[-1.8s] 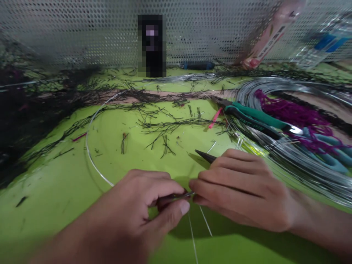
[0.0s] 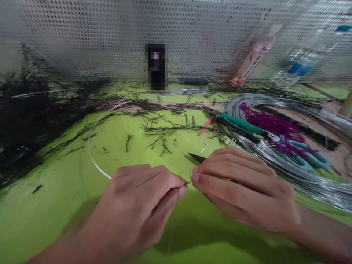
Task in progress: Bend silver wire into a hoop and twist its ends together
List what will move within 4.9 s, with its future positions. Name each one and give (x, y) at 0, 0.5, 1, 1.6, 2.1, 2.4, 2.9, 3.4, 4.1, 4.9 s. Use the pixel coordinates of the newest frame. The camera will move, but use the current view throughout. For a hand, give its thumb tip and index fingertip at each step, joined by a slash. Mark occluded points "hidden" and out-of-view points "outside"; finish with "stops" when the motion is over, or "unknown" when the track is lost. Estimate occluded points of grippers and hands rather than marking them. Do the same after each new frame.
silver wire hoop: (92, 159) (91, 163) (92, 163) (85, 164) (80, 163) (80, 164) (80, 163) (77, 166) (77, 169) (74, 166)
left hand: (179, 185)/(179, 196) (181, 186)/(179, 202) (184, 188)/(180, 202) (180, 187)/(179, 204) (176, 181)/(175, 194) (178, 185)/(176, 199) (175, 178)/(175, 193) (175, 184)/(177, 203) (180, 191)/(179, 206) (177, 183)/(180, 199)
right hand: (200, 183)/(194, 185) (198, 185)/(193, 185) (197, 186)/(194, 190) (191, 184)/(190, 184) (187, 186)/(188, 178) (195, 183)/(195, 183) (184, 169)/(188, 177) (198, 182)/(191, 188) (202, 186)/(189, 189) (190, 180)/(193, 184)

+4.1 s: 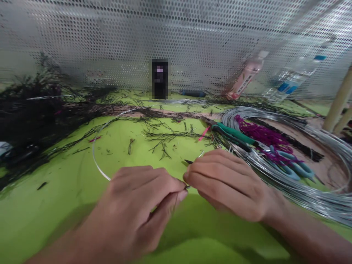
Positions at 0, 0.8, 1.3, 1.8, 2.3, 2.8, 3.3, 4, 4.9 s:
left hand: (180, 187)/(178, 200) (177, 181)/(179, 195) (179, 188)/(178, 201) (179, 187)/(176, 205) (180, 181)/(178, 192) (179, 183)/(179, 195) (174, 185)/(175, 204) (174, 183)/(174, 198) (175, 178)/(176, 191)
right hand: (199, 184)/(187, 187) (188, 178)/(190, 182) (210, 196)/(197, 199) (189, 182)/(187, 182) (193, 178)/(190, 185) (194, 181)/(195, 188) (184, 176)/(193, 187) (193, 180)/(191, 185) (195, 171)/(183, 173)

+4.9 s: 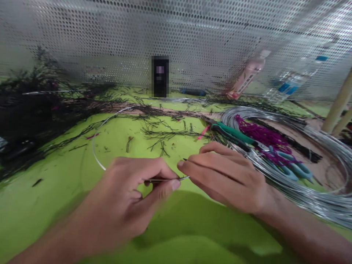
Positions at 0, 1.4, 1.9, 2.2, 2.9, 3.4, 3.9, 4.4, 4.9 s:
silver wire hoop: (95, 155) (86, 160) (90, 159) (89, 159) (96, 154) (103, 150) (96, 155) (108, 147) (104, 146)
left hand: (173, 177)/(174, 190) (171, 180)/(168, 200) (172, 182)/(167, 202) (174, 181)/(164, 207) (169, 180)/(175, 183) (169, 186)/(173, 189) (168, 185)/(173, 193) (174, 174)/(175, 149) (174, 176)/(183, 179)
right hand: (194, 170)/(181, 172) (182, 181)/(183, 184) (187, 180)/(186, 183) (186, 178)/(184, 183) (187, 174)/(184, 178) (193, 177)/(187, 185) (194, 177)/(189, 186) (192, 171)/(188, 178) (192, 171)/(189, 179)

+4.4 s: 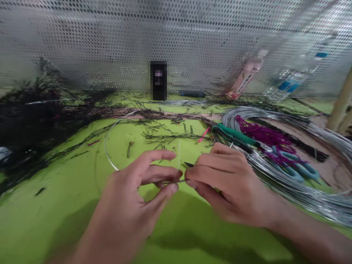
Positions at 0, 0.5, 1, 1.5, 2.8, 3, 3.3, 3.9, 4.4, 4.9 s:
silver wire hoop: (107, 155) (104, 155) (107, 155) (106, 157) (111, 157) (110, 158) (108, 155) (108, 152) (106, 158) (98, 160)
left hand: (175, 180)/(174, 155) (174, 183)/(183, 186) (176, 195)/(177, 188) (169, 190)/(172, 193) (172, 184)/(173, 149) (170, 182)/(171, 147) (170, 180)/(166, 146) (168, 185)/(184, 194) (177, 196)/(175, 196) (176, 191)/(177, 195)
right hand: (193, 177)/(189, 184) (193, 176)/(190, 185) (193, 183)/(189, 191) (193, 185)/(186, 194) (188, 180)/(182, 186) (190, 180)/(184, 186) (190, 180)/(185, 186) (192, 180)/(187, 188) (194, 187)/(188, 195) (193, 187)/(188, 195)

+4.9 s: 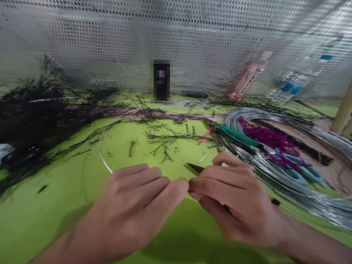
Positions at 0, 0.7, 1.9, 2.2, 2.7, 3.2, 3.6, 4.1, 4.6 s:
silver wire hoop: (102, 158) (111, 155) (111, 158) (120, 153) (121, 150) (122, 149) (122, 149) (121, 148) (118, 154)
left hand: (180, 191)/(181, 195) (183, 184)/(184, 189) unknown
right hand: (196, 187)/(192, 196) (197, 184)/(192, 186) (196, 185)/(194, 198) (197, 181)/(191, 191) (199, 180)/(192, 189) (195, 179)/(190, 189) (194, 180)/(190, 190) (195, 182)/(189, 190) (197, 188)/(190, 199)

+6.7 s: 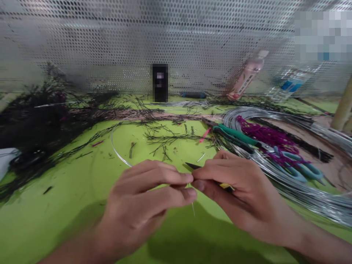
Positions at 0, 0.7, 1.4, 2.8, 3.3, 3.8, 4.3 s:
silver wire hoop: (115, 151) (115, 156) (118, 153) (112, 158) (119, 153) (118, 151) (120, 148)
left hand: (183, 186)/(195, 198) (177, 183)/(176, 193) (179, 180)/(181, 161) (172, 191)/(173, 207) (175, 182)/(183, 156) (178, 182)/(184, 161) (177, 187)/(183, 203)
right hand: (198, 181)/(198, 195) (195, 188)/(189, 200) (191, 180)/(188, 191) (191, 191)/(186, 204) (192, 182)/(185, 189) (195, 181)/(188, 190) (196, 180)/(190, 190)

